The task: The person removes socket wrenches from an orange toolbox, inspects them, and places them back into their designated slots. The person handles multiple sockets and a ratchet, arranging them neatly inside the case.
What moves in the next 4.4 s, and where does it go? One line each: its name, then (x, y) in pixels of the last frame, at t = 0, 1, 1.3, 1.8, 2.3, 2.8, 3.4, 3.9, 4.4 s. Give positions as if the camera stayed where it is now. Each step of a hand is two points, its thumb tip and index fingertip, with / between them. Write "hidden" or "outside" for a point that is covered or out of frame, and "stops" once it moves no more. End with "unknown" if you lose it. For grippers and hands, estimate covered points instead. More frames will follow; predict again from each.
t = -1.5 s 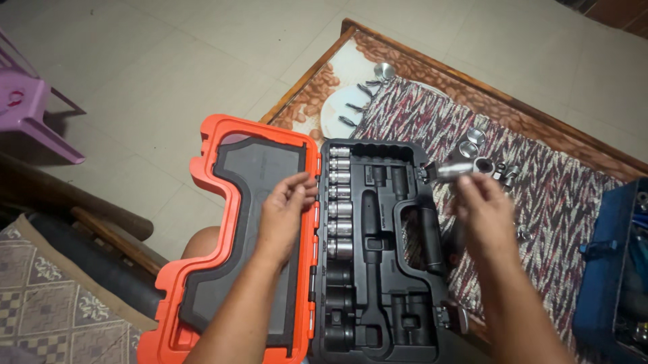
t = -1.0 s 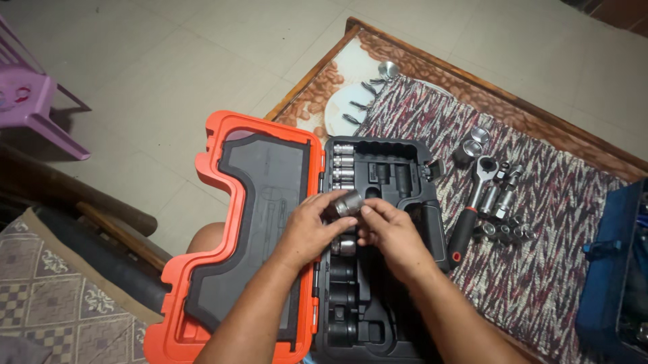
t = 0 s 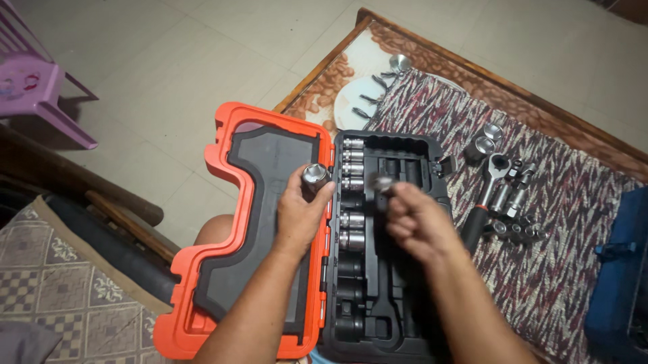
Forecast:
large chrome socket: (314, 178) (319, 179) (318, 179) (317, 181) (316, 182) (317, 182) (321, 182) (322, 181) (346, 202)
chrome socket: (383, 188) (360, 312) (351, 317) (348, 326) (382, 227) (358, 206) (350, 265) stops
left hand: (333, 186)/(314, 167) (337, 188)/(318, 168) (337, 188)/(319, 168) (337, 190)/(317, 170) (335, 191)/(317, 171) (335, 191)/(316, 170) (339, 191)/(320, 169) (340, 191)/(321, 168) (351, 215)/(344, 185)
right hand: (399, 188)/(391, 191) (373, 303)/(376, 316) (368, 320)/(370, 320) (360, 321)/(358, 325) (399, 227)/(396, 233) (372, 206)/(372, 209) (366, 266)/(365, 270) (380, 269)/(368, 261) (374, 223)/(370, 212)

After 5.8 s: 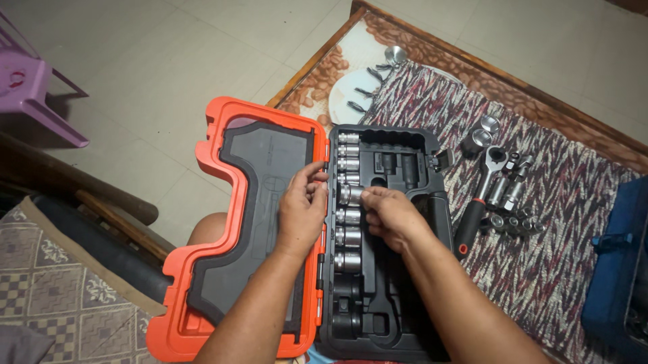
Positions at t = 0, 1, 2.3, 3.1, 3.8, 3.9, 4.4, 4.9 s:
large chrome socket: (351, 195) (347, 188) (316, 169) stops
chrome socket: (347, 237) (347, 237) (353, 196) (351, 236) stops
left hand: (324, 186)/(320, 164) (356, 203)/(339, 175) (328, 178)/(314, 164) stops
right hand: (361, 194)/(360, 199) (376, 191)/(367, 190) (365, 193)/(361, 198) (370, 231)/(366, 237) (362, 240)/(353, 244) (371, 233)/(363, 234) (360, 259)/(358, 268) (374, 255)/(368, 257)

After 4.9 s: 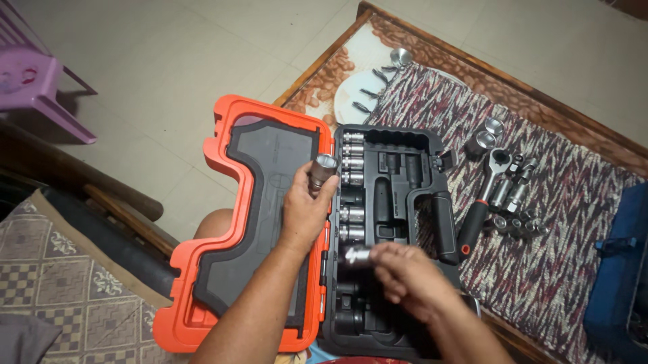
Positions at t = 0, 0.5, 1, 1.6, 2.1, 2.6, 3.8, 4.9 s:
large chrome socket: (323, 170) (323, 170) (325, 170) (325, 170) (351, 189) (380, 202) (353, 257) (353, 259)
chrome socket: (358, 256) (355, 194) stops
left hand: (336, 180)/(318, 164) (335, 180)/(317, 164) (339, 182)/(322, 165) (338, 183)/(320, 164) (357, 204)/(345, 174) (334, 197)/(338, 163) (345, 204)/(357, 187) (337, 212)/(352, 189)
right hand: (376, 253)/(371, 255) (369, 194)/(366, 195) (359, 192)/(358, 200) (365, 227)/(350, 191) (375, 190)/(374, 184) (392, 198)/(384, 198) (367, 257)/(361, 258) (485, 153)/(490, 144)

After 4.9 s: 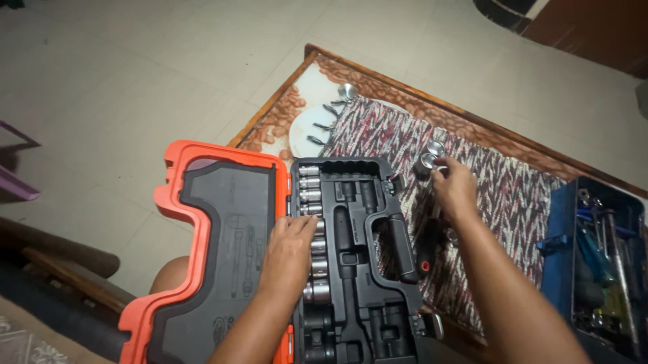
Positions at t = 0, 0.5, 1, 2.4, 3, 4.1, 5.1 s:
chrome socket: (318, 246) (318, 246) (318, 246) (318, 246) hidden hidden (331, 218)
wide chrome socket: (426, 164) (428, 175) (379, 213) (357, 273) (343, 301) (324, 317) (322, 315)
left hand: (302, 243)/(315, 218) (278, 205)/(282, 194) (312, 224)/(309, 205) (299, 222)/(298, 207) (316, 246)/(331, 233) (321, 240)/(335, 230) (314, 223)/(305, 198)
right hand: (434, 170)/(437, 161) (430, 177)/(435, 169) (387, 228)/(386, 219) (376, 269)/(367, 271) (363, 299)/(354, 302) (342, 309)/(340, 311) (352, 215)/(345, 216)

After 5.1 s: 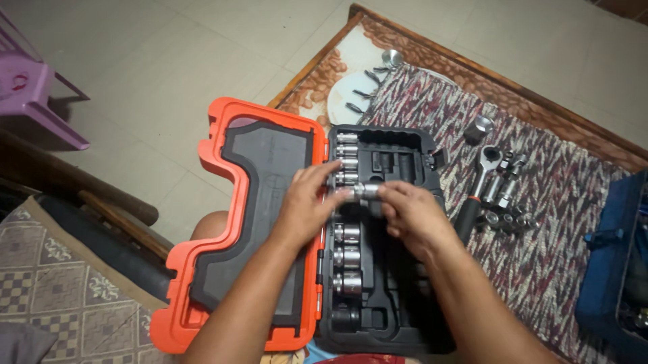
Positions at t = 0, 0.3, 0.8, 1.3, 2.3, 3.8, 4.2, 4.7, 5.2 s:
chrome socket: hidden hidden (347, 199) (348, 215) stops
chrome socket: (366, 191) (345, 191) (322, 178) (321, 177) (357, 188) hidden hidden (351, 194) (351, 194)
left hand: (347, 195)/(339, 169) (346, 202)/(342, 172) (335, 186)/(317, 164) (335, 184)/(317, 163) (327, 194)/(331, 159) (354, 191)/(350, 165) (376, 199)/(362, 166) (342, 209)/(337, 195) (326, 189)/(331, 174)
right hand: (384, 191)/(377, 192) (355, 186)/(350, 193) (357, 196)/(354, 201) (364, 215)/(358, 219) (368, 186)/(365, 187) (379, 222)/(371, 202) (413, 207)/(413, 186) (414, 185)/(407, 172) (364, 179)/(356, 177)

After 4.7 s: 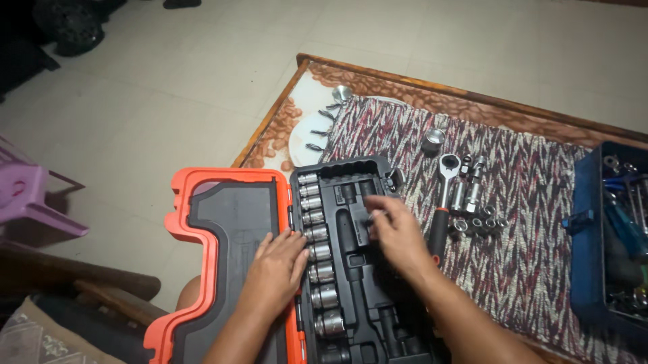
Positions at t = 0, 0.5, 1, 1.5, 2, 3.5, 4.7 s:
left hand: (307, 252)/(303, 237) (291, 235)/(292, 219) (288, 234)/(297, 223) (294, 228)/(301, 216) (293, 230)/(299, 219) (313, 236)/(311, 221) (322, 248)/(311, 224)
right hand: (375, 215)/(367, 202) (332, 215)/(326, 214) (327, 206)/(325, 205) (329, 218)/(335, 220) (335, 207)/(339, 211) (330, 249)/(333, 236) (436, 148)/(440, 144)

